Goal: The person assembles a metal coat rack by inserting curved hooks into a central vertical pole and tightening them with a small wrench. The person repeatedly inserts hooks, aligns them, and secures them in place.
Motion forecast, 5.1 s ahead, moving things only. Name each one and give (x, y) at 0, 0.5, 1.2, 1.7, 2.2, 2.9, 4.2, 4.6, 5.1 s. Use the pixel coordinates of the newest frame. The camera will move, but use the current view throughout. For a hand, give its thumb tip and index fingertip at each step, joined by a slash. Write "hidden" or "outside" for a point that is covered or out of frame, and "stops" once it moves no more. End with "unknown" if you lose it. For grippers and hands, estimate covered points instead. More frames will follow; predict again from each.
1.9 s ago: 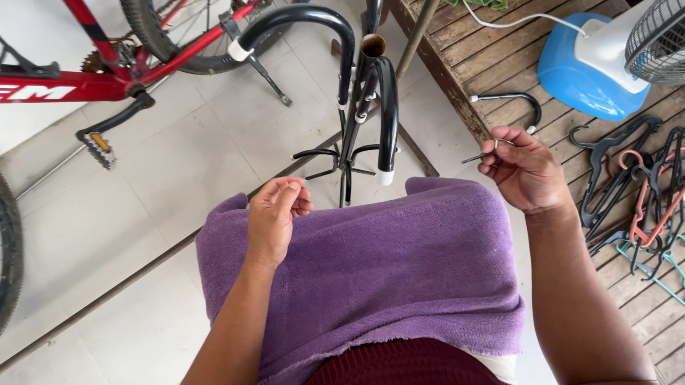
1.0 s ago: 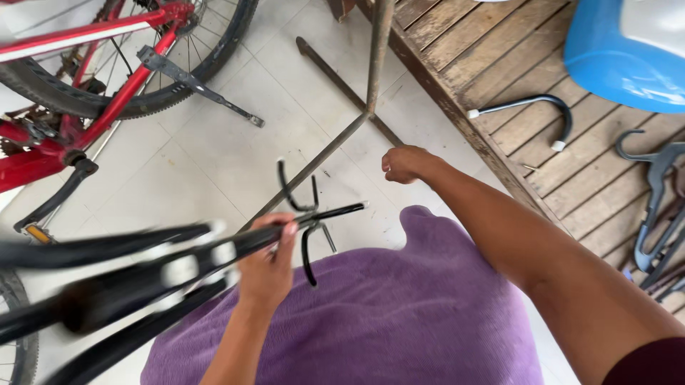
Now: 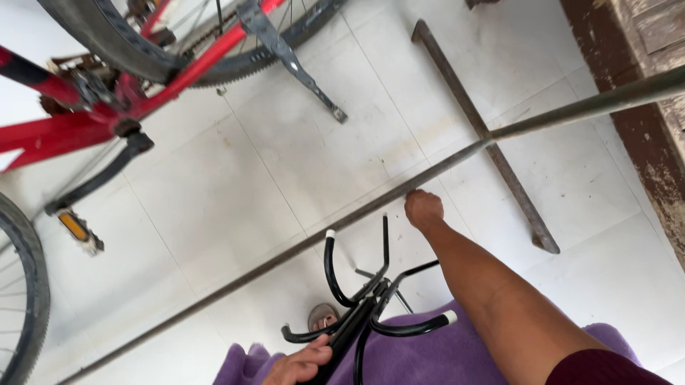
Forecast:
black metal coat rack: (340, 340) outside (418, 357) (389, 281) (417, 264) (434, 283) outside outside outside
left hand: (297, 376)/(312, 362) (405, 334)/(393, 317) (441, 303)/(428, 283) (429, 273)/(414, 258) (438, 285)/(413, 270) (442, 289)/(405, 283) outside outside outside
right hand: (412, 201)/(414, 200) (546, 216)/(548, 213) outside outside outside outside outside outside outside

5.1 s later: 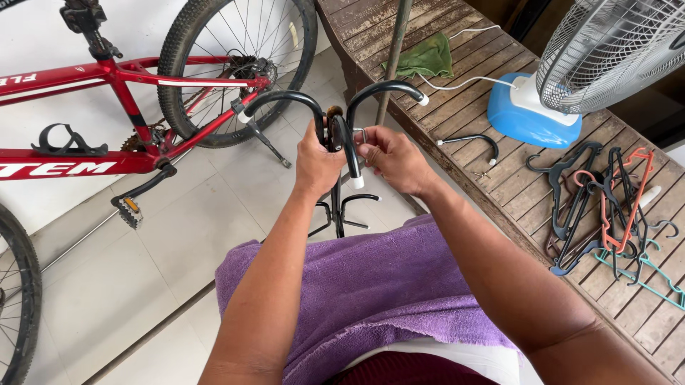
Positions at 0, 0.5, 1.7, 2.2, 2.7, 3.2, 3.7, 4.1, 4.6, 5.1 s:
right hand: (360, 146)/(358, 143) (359, 137)/(364, 135) (375, 141)/(372, 142) (360, 152)/(365, 161) (360, 117)/(359, 111) (372, 142)/(371, 139) (362, 124)/(360, 118) (384, 117)/(371, 122) (358, 143)/(370, 147) (379, 130)/(364, 131)

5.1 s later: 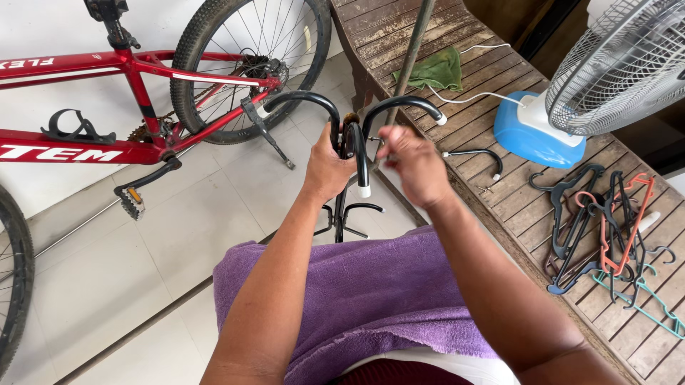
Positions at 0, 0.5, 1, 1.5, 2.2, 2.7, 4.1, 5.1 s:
small silver Allen wrench: (379, 142) (372, 134) (385, 131) (382, 136) (396, 140) hidden hidden hidden
small metal screw: hidden hidden hidden hidden (384, 133) hidden (417, 136) hidden
left hand: (364, 152)/(350, 132) (360, 189)/(350, 186) (369, 150)/(374, 146) (373, 138)/(380, 142) (373, 132)/(380, 131) (377, 134)/(383, 140) (372, 138)/(354, 130) (365, 147)/(344, 130)
right hand: (393, 136)/(379, 136) (374, 149)/(375, 143) (388, 115)/(384, 107) (387, 116)/(380, 119) (390, 141)/(390, 136) (402, 141)/(403, 138) (424, 141)/(422, 143) (503, 178)/(500, 179)

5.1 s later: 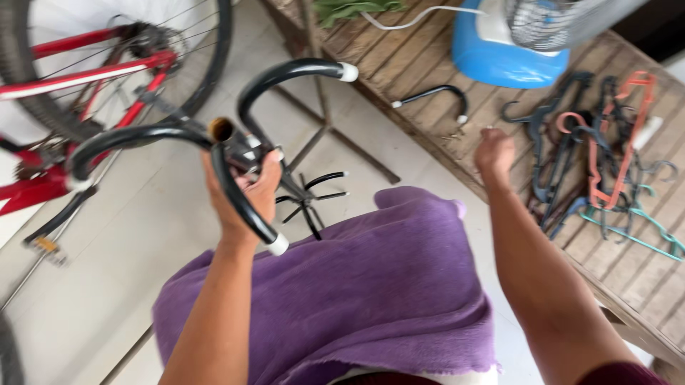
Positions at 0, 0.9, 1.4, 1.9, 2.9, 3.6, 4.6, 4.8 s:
black metal coat rack: (255, 160) (244, 171) (245, 171) (245, 172) (248, 168) stops
small silver Allen wrench: hidden (286, 134) (280, 133) (273, 136) (279, 130) (276, 161) (293, 144) (294, 143)
left hand: (275, 155)/(240, 140) (267, 176)/(238, 154) (263, 175)/(239, 155) (266, 175)/(240, 157) (268, 172)/(238, 155) stops
right hand: (480, 128)/(478, 128) (284, 143)/(280, 147) (276, 140)/(272, 148) (272, 142)/(270, 152) (277, 134)/(277, 140) (276, 154)/(275, 152) (287, 147)/(287, 146) (286, 150)/(287, 146)

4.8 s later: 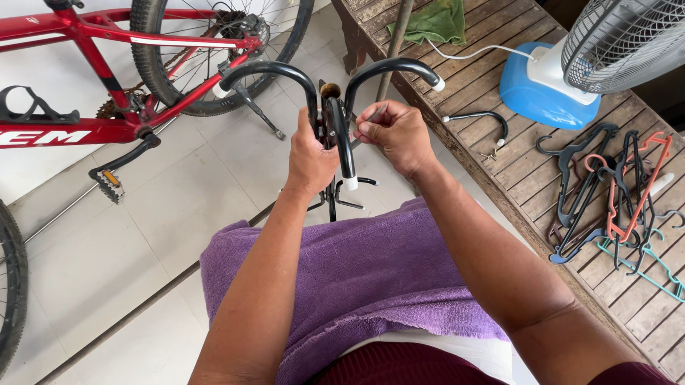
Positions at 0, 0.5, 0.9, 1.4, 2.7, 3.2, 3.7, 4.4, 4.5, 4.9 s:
small silver Allen wrench: (370, 118) (363, 109) (360, 108) (363, 107) (361, 106) (363, 109) (357, 112) (351, 126) (349, 129) (357, 147)
right hand: (363, 122)/(364, 119) (357, 124)/(359, 121) (359, 117)/(361, 116) (358, 120)/(360, 120) (359, 118)/(364, 118) (358, 120)/(367, 119) (355, 119)/(357, 118) (354, 128)/(356, 127) (357, 133)/(355, 131) (375, 123)/(358, 126)

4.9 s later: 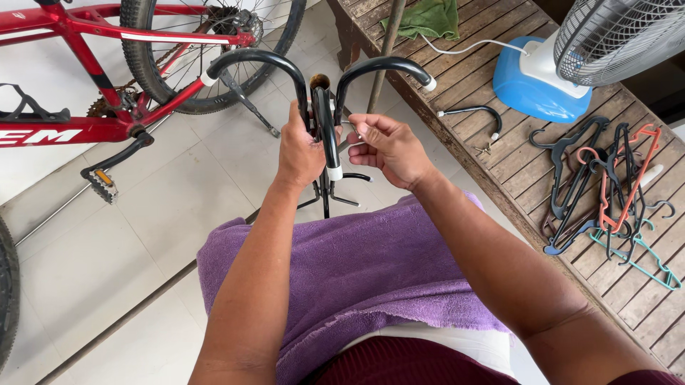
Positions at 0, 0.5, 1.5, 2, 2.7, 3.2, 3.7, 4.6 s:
small silver Allen wrench: (353, 143) (348, 124) (343, 119) (345, 100) (344, 121) (345, 123) (355, 104) (354, 122)
left hand: (339, 127)/(319, 109) (344, 129)/(322, 112) (342, 100)/(348, 56) (338, 99)/(344, 61) (338, 101)/(342, 64) (339, 108)/(349, 70) (340, 114)/(350, 77) (345, 115)/(355, 78)
right hand: (371, 119)/(354, 123) (352, 137)/(353, 130) (344, 111)/(346, 132) (340, 115)/(343, 109) (346, 130)/(341, 137) (349, 120)/(347, 127) (352, 117)/(349, 99) (352, 124)/(349, 130)

